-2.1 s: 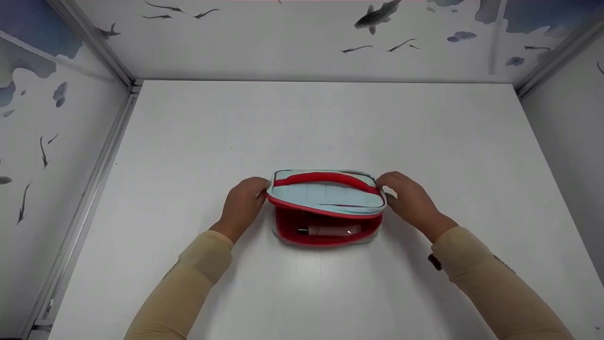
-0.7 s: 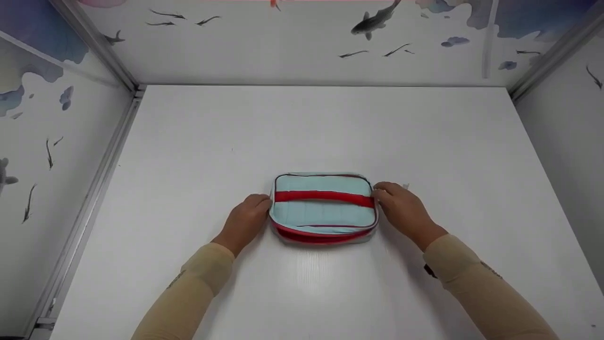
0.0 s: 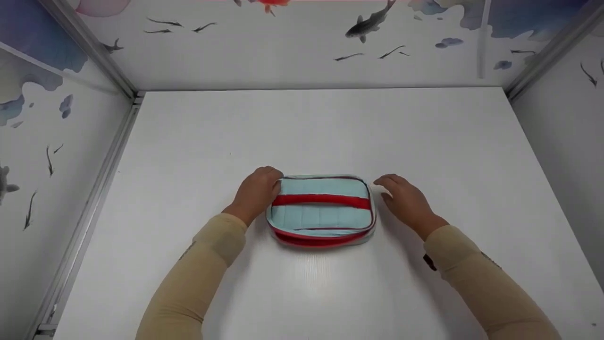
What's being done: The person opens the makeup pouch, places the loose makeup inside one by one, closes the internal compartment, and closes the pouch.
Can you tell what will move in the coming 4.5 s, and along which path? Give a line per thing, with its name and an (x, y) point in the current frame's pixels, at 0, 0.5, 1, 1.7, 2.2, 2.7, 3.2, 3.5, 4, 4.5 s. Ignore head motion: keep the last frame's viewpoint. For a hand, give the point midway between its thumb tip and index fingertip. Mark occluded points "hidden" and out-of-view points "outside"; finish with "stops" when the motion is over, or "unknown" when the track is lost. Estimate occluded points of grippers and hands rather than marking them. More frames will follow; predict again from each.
left hand: (287, 182) (310, 173) (322, 174) (333, 177) (338, 178) (339, 179) (338, 180) (332, 178) (314, 176) (309, 185)
right hand: (382, 192) (377, 182) (367, 181) (365, 181) (362, 185) (362, 184) (366, 185) (370, 186) (373, 195) (372, 190)

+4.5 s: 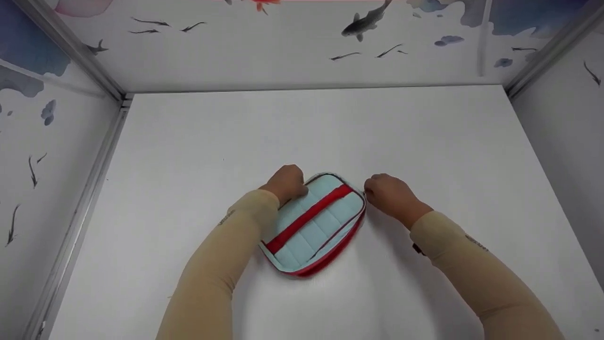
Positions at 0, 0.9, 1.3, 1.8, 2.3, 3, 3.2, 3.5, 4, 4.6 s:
left hand: (306, 191) (301, 186) (293, 183) (294, 189) (291, 187) (338, 169) (343, 171) (344, 171) (342, 170) (333, 165)
right hand: (371, 195) (366, 184) (363, 201) (364, 200) (359, 192) stops

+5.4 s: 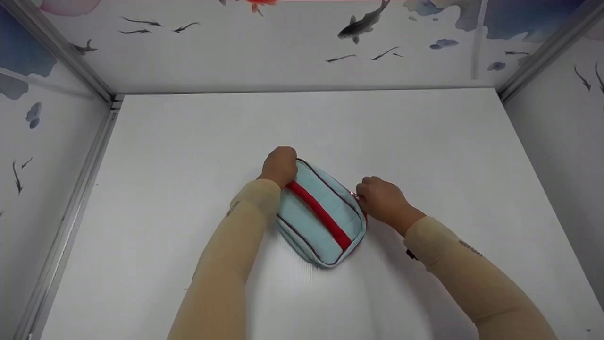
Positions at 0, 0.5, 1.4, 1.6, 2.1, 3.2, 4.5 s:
left hand: (297, 165) (282, 168) (273, 185) (273, 185) (300, 169) (348, 180) (340, 174)
right hand: (361, 200) (372, 198) (369, 188) stops

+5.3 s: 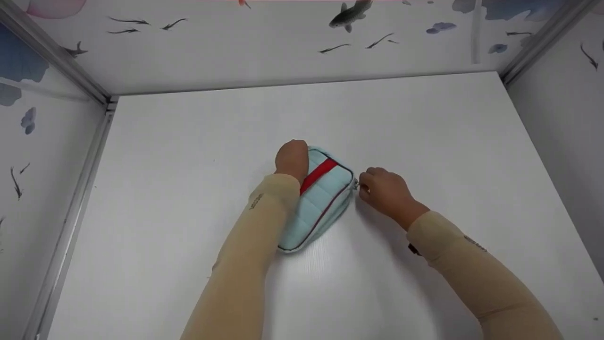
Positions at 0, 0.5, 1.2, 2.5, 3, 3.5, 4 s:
light blue makeup pouch with red lining and handle: (309, 198) (313, 204) (311, 206) (311, 206) (309, 207) (313, 204) (321, 201)
left hand: (307, 158) (304, 159) (296, 170) (285, 191) (282, 196) (286, 201) (296, 209)
right hand: (367, 189) (367, 183) (364, 185) (344, 211) (343, 205) (347, 191) (348, 180)

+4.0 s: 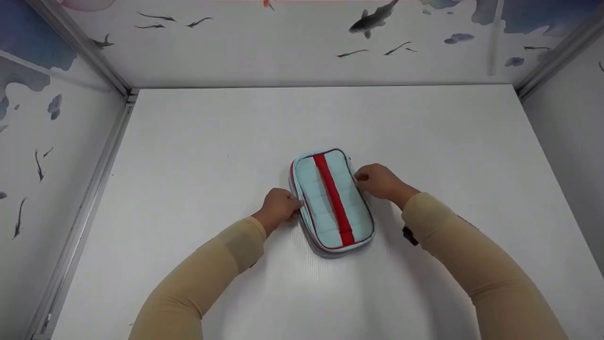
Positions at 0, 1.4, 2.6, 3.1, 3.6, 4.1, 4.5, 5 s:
left hand: (307, 208) (314, 213) (307, 163) (310, 166) (304, 170) (295, 179) (289, 184) (282, 189)
right hand: (359, 182) (377, 179) (395, 224) (392, 234) (393, 227) (392, 216) (389, 203) (381, 180)

